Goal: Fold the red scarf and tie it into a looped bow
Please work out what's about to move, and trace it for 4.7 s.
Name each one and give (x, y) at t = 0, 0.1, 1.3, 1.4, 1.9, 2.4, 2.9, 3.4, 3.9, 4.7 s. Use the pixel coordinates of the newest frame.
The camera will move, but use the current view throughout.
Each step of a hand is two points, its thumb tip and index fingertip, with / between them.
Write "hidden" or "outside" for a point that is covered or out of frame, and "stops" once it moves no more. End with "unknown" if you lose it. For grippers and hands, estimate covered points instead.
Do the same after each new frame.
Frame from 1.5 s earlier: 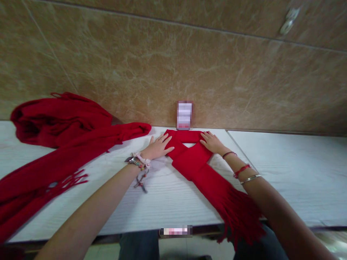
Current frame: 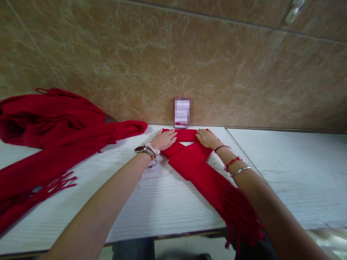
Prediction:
red fringed scarf tied in a loop: (193, 165) (193, 165) (192, 165) (192, 165) (193, 165) (193, 164) (192, 165) (192, 165) (192, 165) (206, 167)
left hand: (175, 138)/(178, 134) (176, 138)/(179, 134) (176, 138)/(179, 135) (176, 137)/(179, 135) (174, 139)/(176, 141) (175, 141)/(177, 143) (178, 140)/(179, 137) (179, 138)/(178, 142) (181, 138)/(182, 137) (174, 136)/(173, 130)
right hand: (197, 135)/(196, 135) (196, 134)/(195, 133) (188, 141)/(185, 140) (188, 141)/(185, 141) (193, 139)/(191, 140) (196, 138)/(192, 141) (194, 133)/(192, 135) (195, 135)/(192, 138) (191, 132)/(187, 132) (217, 134)/(217, 127)

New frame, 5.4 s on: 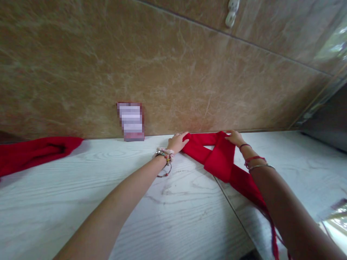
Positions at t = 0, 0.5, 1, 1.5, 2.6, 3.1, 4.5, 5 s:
red fringed scarf tied in a loop: (223, 163) (227, 159) (227, 157) (231, 160) stops
loose red fringed scarf: (30, 154) (30, 154) (30, 154) (30, 154) (30, 154) (30, 154) outside outside
left hand: (187, 140)/(187, 133) (192, 136)/(191, 131) (182, 142)/(183, 136) (87, 179)/(100, 166) (75, 179)/(89, 173) (77, 179)/(91, 173) outside outside/(1, 204)
right hand: (225, 137)/(225, 133) (226, 135)/(226, 131) (228, 129)/(225, 128) (148, 169)/(141, 161) (140, 179)/(132, 176) (141, 177)/(134, 175) (135, 176)/(128, 175) (20, 195)/outside

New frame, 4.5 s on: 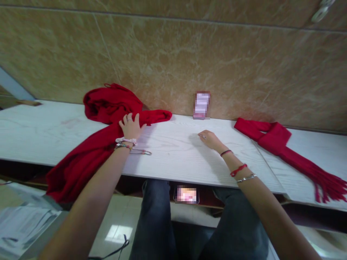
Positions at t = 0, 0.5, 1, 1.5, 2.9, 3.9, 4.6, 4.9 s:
loose red fringed scarf: (100, 146) (109, 145) (112, 146) (158, 142) (196, 126) (201, 138) (199, 132) (199, 132)
left hand: (144, 124)/(140, 116) (149, 132)/(151, 132) (140, 133)/(138, 123) (163, 138)/(167, 131) (167, 132)/(164, 120) (183, 133)/(186, 124) (167, 122)/(168, 114) (184, 133)/(187, 126)
right hand: (201, 137)/(196, 136) (159, 130)/(152, 120) (168, 127)/(168, 129) (203, 125)/(201, 126) (233, 111)/(233, 110) (205, 140)/(202, 141) (211, 139)/(208, 133) (208, 143)/(206, 135)

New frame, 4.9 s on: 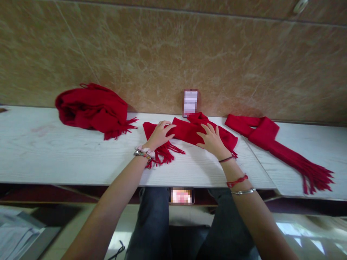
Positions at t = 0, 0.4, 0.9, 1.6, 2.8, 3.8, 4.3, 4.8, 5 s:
left hand: (173, 133)/(176, 126) (175, 136)/(179, 129) (175, 133)/(178, 130) (171, 129)/(176, 126) (176, 132)/(178, 135) (169, 131)/(172, 132) (166, 128)/(169, 129) (157, 126)/(159, 127) (156, 129)/(159, 129)
right hand: (198, 143)/(196, 134) (200, 141)/(196, 138) (200, 135)/(197, 137) (199, 135)/(196, 137) (200, 132)/(197, 135) (201, 133)/(195, 133) (209, 127)/(205, 128) (222, 124)/(221, 127) (220, 125)/(219, 128)

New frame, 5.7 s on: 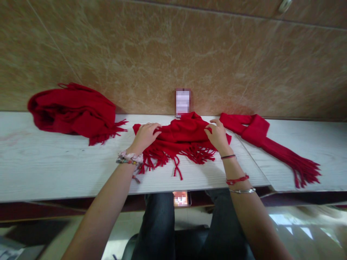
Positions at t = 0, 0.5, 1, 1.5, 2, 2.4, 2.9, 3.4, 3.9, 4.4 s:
left hand: (159, 132)/(161, 129) (150, 129)/(153, 121) (181, 132)/(187, 125) (191, 126)/(192, 127) (191, 125)/(193, 126) (180, 124)/(182, 125) (188, 126)/(190, 127) (179, 120)/(180, 122) (190, 129)/(190, 130) (185, 133)/(187, 132)
right hand: (205, 129)/(204, 128) (215, 124)/(214, 126) (193, 130)/(189, 130) (216, 123)/(214, 126) (200, 131)/(198, 130) (210, 125)/(208, 127) (196, 131)/(195, 131) (209, 126)/(207, 128) (197, 130)/(195, 131) (201, 130)/(198, 132)

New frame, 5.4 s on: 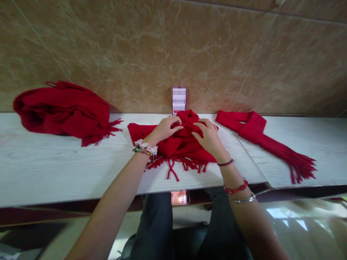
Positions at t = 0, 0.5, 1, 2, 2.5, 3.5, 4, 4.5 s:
left hand: (183, 127)/(180, 127) (184, 123)/(181, 125) (179, 127)/(180, 125) (151, 113)/(154, 115) (153, 120)/(155, 119) (188, 134)/(195, 123) (184, 125)/(182, 124) (164, 115)/(166, 113)
right hand: (194, 132)/(191, 127) (190, 132)/(189, 133) (191, 133)/(192, 129) (226, 122)/(226, 124) (208, 126)/(209, 123) (201, 126)/(198, 127) (196, 136)/(197, 131) (195, 150)/(196, 142)

